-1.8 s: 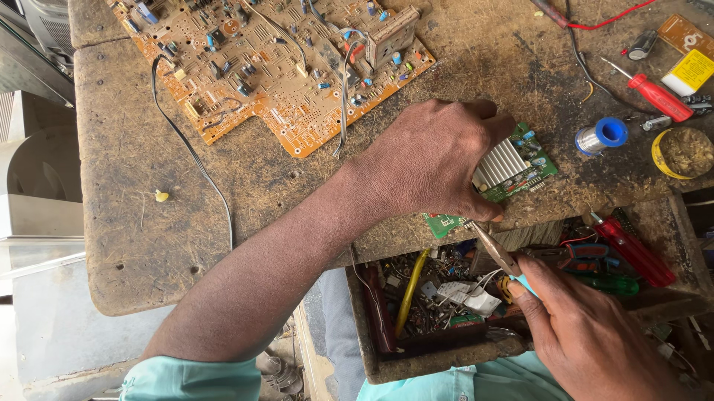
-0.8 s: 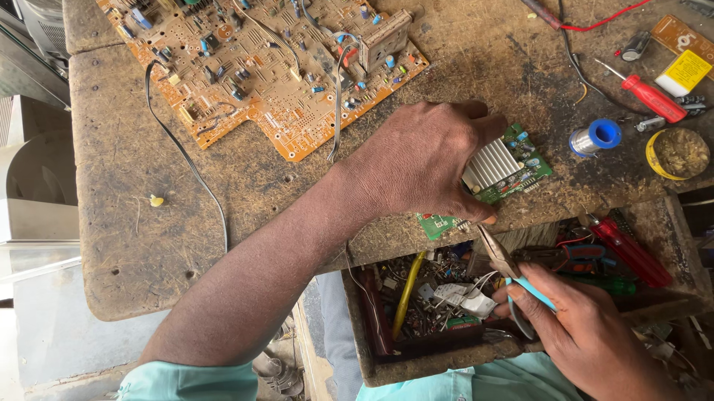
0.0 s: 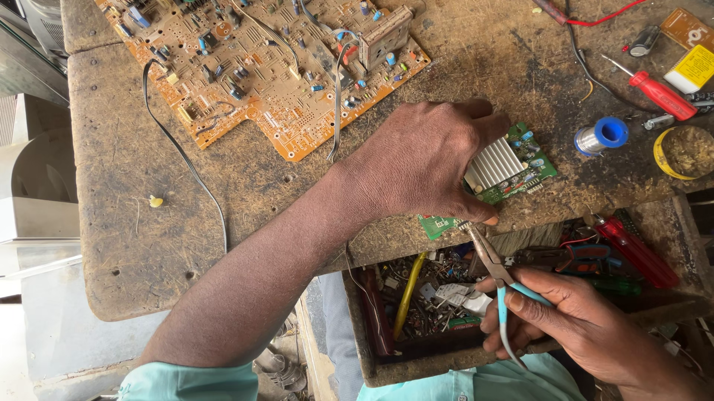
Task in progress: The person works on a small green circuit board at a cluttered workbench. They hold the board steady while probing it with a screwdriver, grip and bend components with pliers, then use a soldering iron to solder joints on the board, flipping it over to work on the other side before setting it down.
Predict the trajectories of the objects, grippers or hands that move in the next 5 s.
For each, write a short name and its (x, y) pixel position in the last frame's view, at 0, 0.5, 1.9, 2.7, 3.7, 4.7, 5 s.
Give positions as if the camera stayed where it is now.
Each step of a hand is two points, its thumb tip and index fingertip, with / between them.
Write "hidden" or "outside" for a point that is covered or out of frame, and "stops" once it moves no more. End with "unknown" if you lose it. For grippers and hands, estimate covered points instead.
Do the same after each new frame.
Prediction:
right hand: (516, 298)/(489, 288) (515, 295)/(489, 291) (505, 294)/(478, 279) (499, 288)/(477, 283) (505, 288)/(476, 273) (511, 292)/(484, 284) (511, 293)/(479, 285)

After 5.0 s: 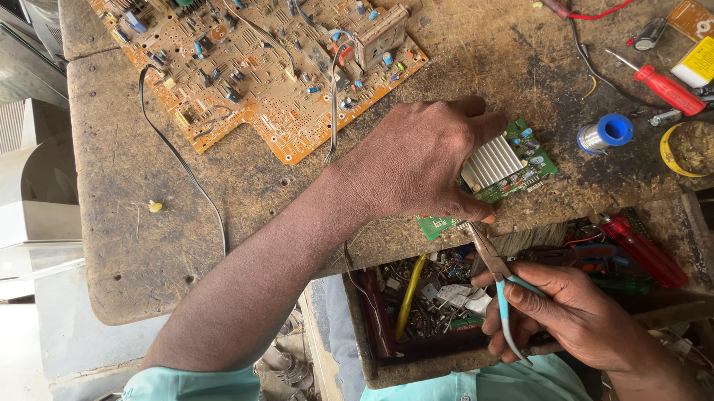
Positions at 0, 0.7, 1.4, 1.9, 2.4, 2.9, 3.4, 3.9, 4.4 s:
needle-nose pliers with light blue handles: (500, 271) (502, 271) (502, 271) (502, 271) (503, 272) (501, 274) (491, 276) (513, 298) (507, 284)
right hand: (514, 293)/(481, 285) (517, 292)/(488, 284) (517, 291)/(489, 284) (516, 292)/(488, 285) (518, 291)/(489, 286) (513, 292)/(494, 298) (503, 296)/(481, 296) (522, 321)/(501, 305) (514, 305)/(514, 273)

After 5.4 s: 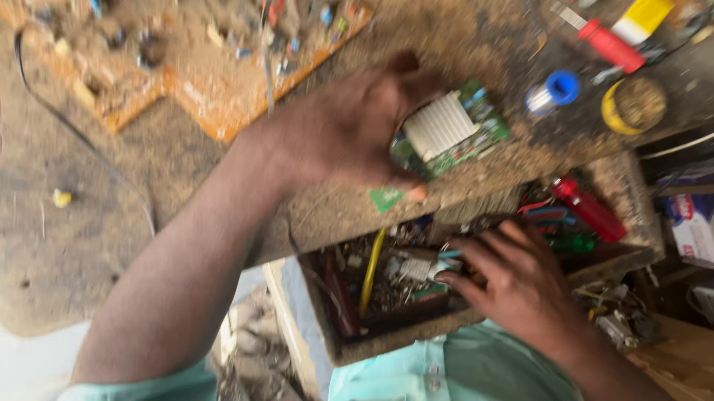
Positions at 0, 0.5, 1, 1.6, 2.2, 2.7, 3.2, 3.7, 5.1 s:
small green circuit board with heatsink: (438, 143) (448, 159) (462, 49) (435, 63) (437, 64) (436, 63) (435, 64) (433, 66) (440, 72)
needle-nose pliers with light blue handles: (446, 260) (478, 251) (474, 226) (448, 221) (443, 209) (441, 210) (441, 215) (443, 219) (454, 224)
left hand: (413, 200)/(452, 93) (425, 170)/(461, 120) (433, 83)/outside (411, 109)/outside (414, 113)/outside (413, 112)/outside (407, 115)/outside (406, 122)/outside (409, 129)/(440, 8)
right hand: (446, 279)/(453, 241) (486, 268)/(476, 250) (473, 251)/(453, 231) (460, 245)/(424, 234) (456, 235)/(413, 225) (455, 233)/(416, 230) (461, 234)/(418, 237) (465, 236)/(420, 243) (465, 244)/(436, 241)

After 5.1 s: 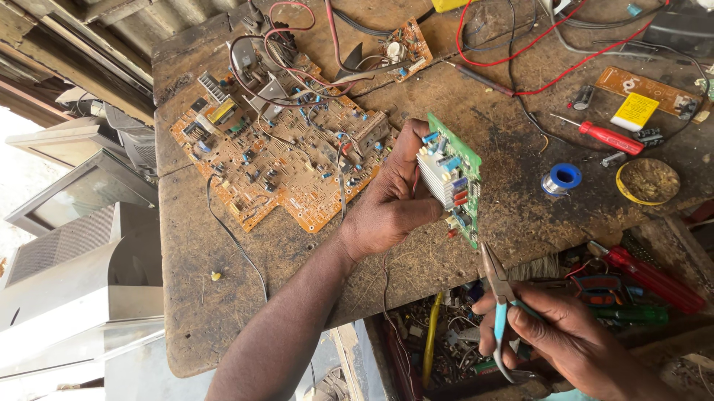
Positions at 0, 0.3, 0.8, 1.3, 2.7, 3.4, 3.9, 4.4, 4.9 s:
small green circuit board with heatsink: (455, 178) (457, 181) (459, 182) (458, 181) (456, 178) (458, 180) (458, 182) (458, 182) (445, 154)
needle-nose pliers with light blue handles: (502, 293) (499, 292) (496, 290) (497, 290) (502, 295) (501, 293) (500, 292) (503, 293) (517, 333)
left hand: (439, 217)/(448, 141) (438, 220)/(445, 145) (444, 218)/(446, 162) (450, 227)/(447, 161) (469, 233)/(455, 146) (468, 237)/(456, 146) (471, 237)/(455, 150) (469, 239)/(458, 148) (457, 195)/(437, 114)
right hand: (514, 312)/(488, 310) (510, 310)/(482, 305) (510, 308)/(483, 306) (515, 306)/(484, 310) (512, 310)/(485, 308) (513, 308)/(484, 308) (512, 308)/(484, 311) (517, 308)/(490, 316) (514, 346)/(513, 316)

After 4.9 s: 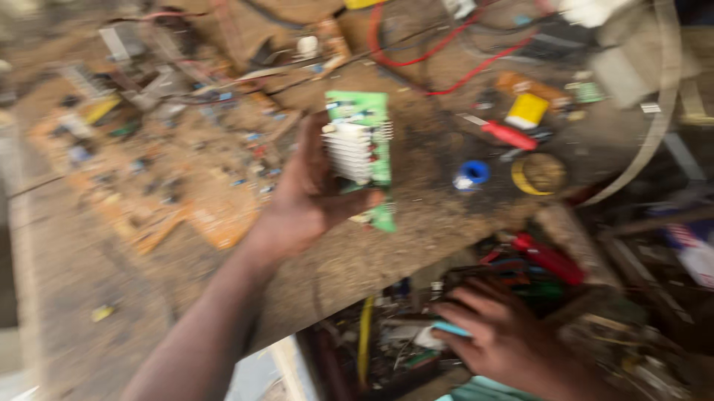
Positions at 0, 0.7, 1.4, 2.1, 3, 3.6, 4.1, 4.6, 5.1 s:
small green circuit board with heatsink: (363, 156) (369, 157) (357, 153) (356, 156) (381, 187) (385, 198) stops
needle-nose pliers with light blue handles: (444, 324) (422, 319) stops
round yellow flux tin: (539, 174) (552, 176) (409, 176) (403, 186) (521, 171) stops
soldering iron with black handle: hidden hidden hidden hidden hidden hidden (631, 219) (563, 214) (564, 214)
left hand: (378, 197)/(351, 114) (387, 185)/(354, 139) (383, 173)/(327, 138) (382, 171)/(330, 142) (373, 192)/(364, 151) (381, 202)/(369, 182) (380, 203)/(366, 184) (376, 201)/(366, 183) (374, 199)/(368, 182)
right hand: (442, 337)/(440, 309) (530, 187)/(576, 157) (416, 199)/(427, 148) (404, 203)/(408, 164) (604, 180)/(643, 156) unknown

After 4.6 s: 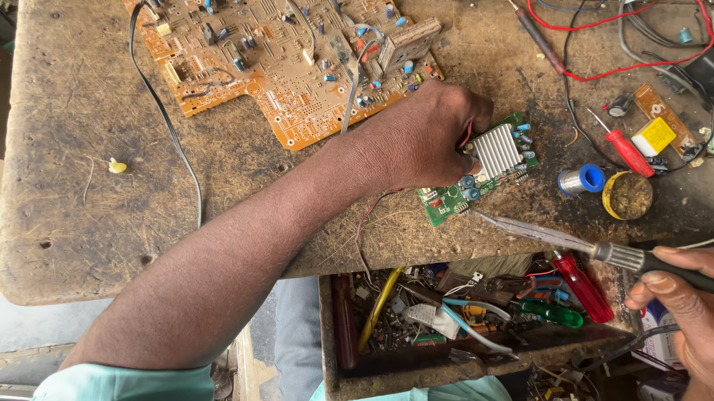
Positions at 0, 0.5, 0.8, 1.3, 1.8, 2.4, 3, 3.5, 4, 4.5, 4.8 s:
right hand: (658, 279)/(665, 268) (654, 276)/(660, 266) (653, 276)/(660, 263) (656, 277)/(661, 265) (653, 279)/(655, 268) (651, 275)/(657, 262) (660, 272)/(661, 261) (649, 271)/(654, 262) stops

